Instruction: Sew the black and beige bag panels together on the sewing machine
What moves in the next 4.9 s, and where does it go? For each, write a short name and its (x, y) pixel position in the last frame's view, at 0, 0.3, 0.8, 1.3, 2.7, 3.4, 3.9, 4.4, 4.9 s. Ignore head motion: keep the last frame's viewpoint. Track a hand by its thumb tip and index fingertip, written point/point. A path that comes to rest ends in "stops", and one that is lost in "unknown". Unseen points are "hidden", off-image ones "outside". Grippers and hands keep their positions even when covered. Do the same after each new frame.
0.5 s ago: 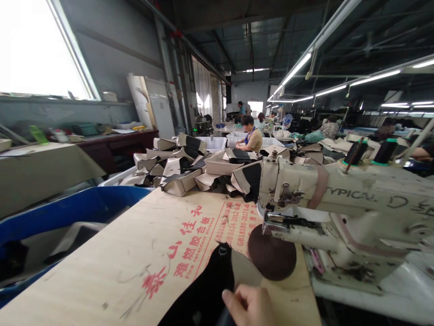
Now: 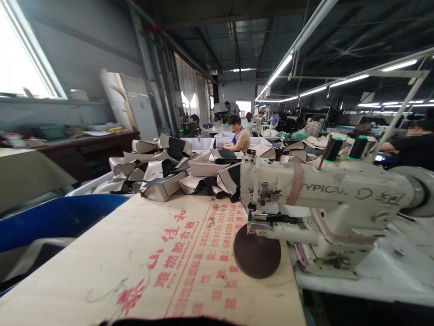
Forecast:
black and beige bag panel assembly: (191, 289) (191, 283) (222, 288) (232, 276) (247, 261) (243, 276) (244, 280) (247, 282) (240, 287)

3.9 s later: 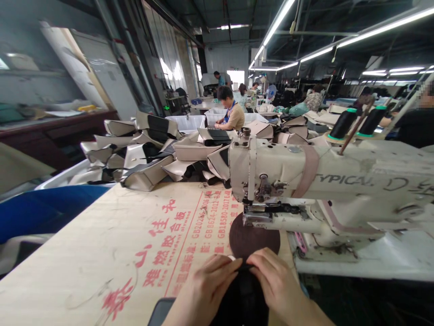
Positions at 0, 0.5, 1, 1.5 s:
black and beige bag panel assembly: (239, 301) (242, 299) (234, 307) (227, 307)
left hand: (232, 274)/(245, 260) (231, 274)/(243, 274) (228, 282)/(238, 255) (218, 281)/(241, 260)

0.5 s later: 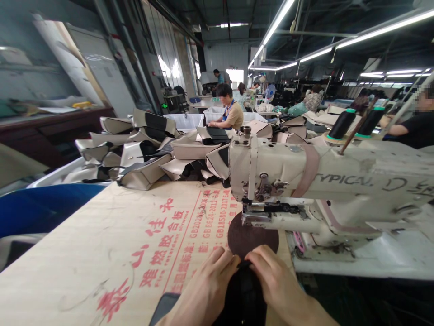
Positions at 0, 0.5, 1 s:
black and beige bag panel assembly: (241, 299) (233, 307) (226, 307)
left hand: (230, 274)/(242, 274) (227, 282)/(237, 255) (216, 281)/(239, 260)

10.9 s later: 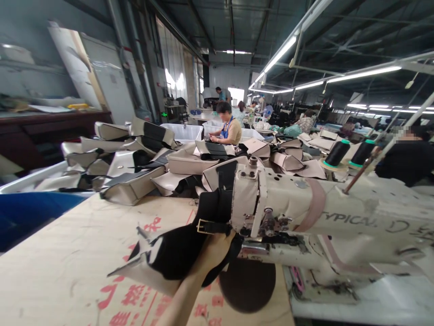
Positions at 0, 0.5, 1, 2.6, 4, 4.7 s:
black and beige bag panel assembly: (186, 243) (184, 247) (138, 273) (183, 224) outside outside
left hand: (223, 239)/(230, 235) (225, 236)/(226, 240) (188, 263)/(191, 261) (199, 227)/(205, 228) (230, 256)/(235, 259) (218, 240)/(216, 245)

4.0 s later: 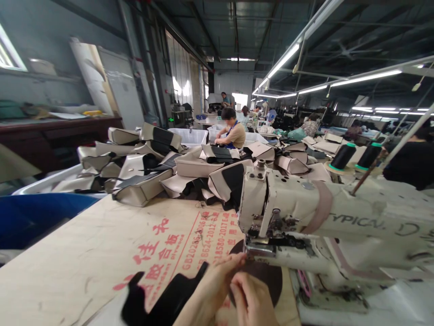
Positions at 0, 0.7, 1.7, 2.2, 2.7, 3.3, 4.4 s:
black and beige bag panel assembly: (159, 303) (159, 303) (159, 303) outside outside outside outside
left hand: (238, 254)/(243, 257) (226, 239)/(224, 244) unknown
right hand: (237, 286)/(231, 290) (246, 244)/(246, 236) unknown

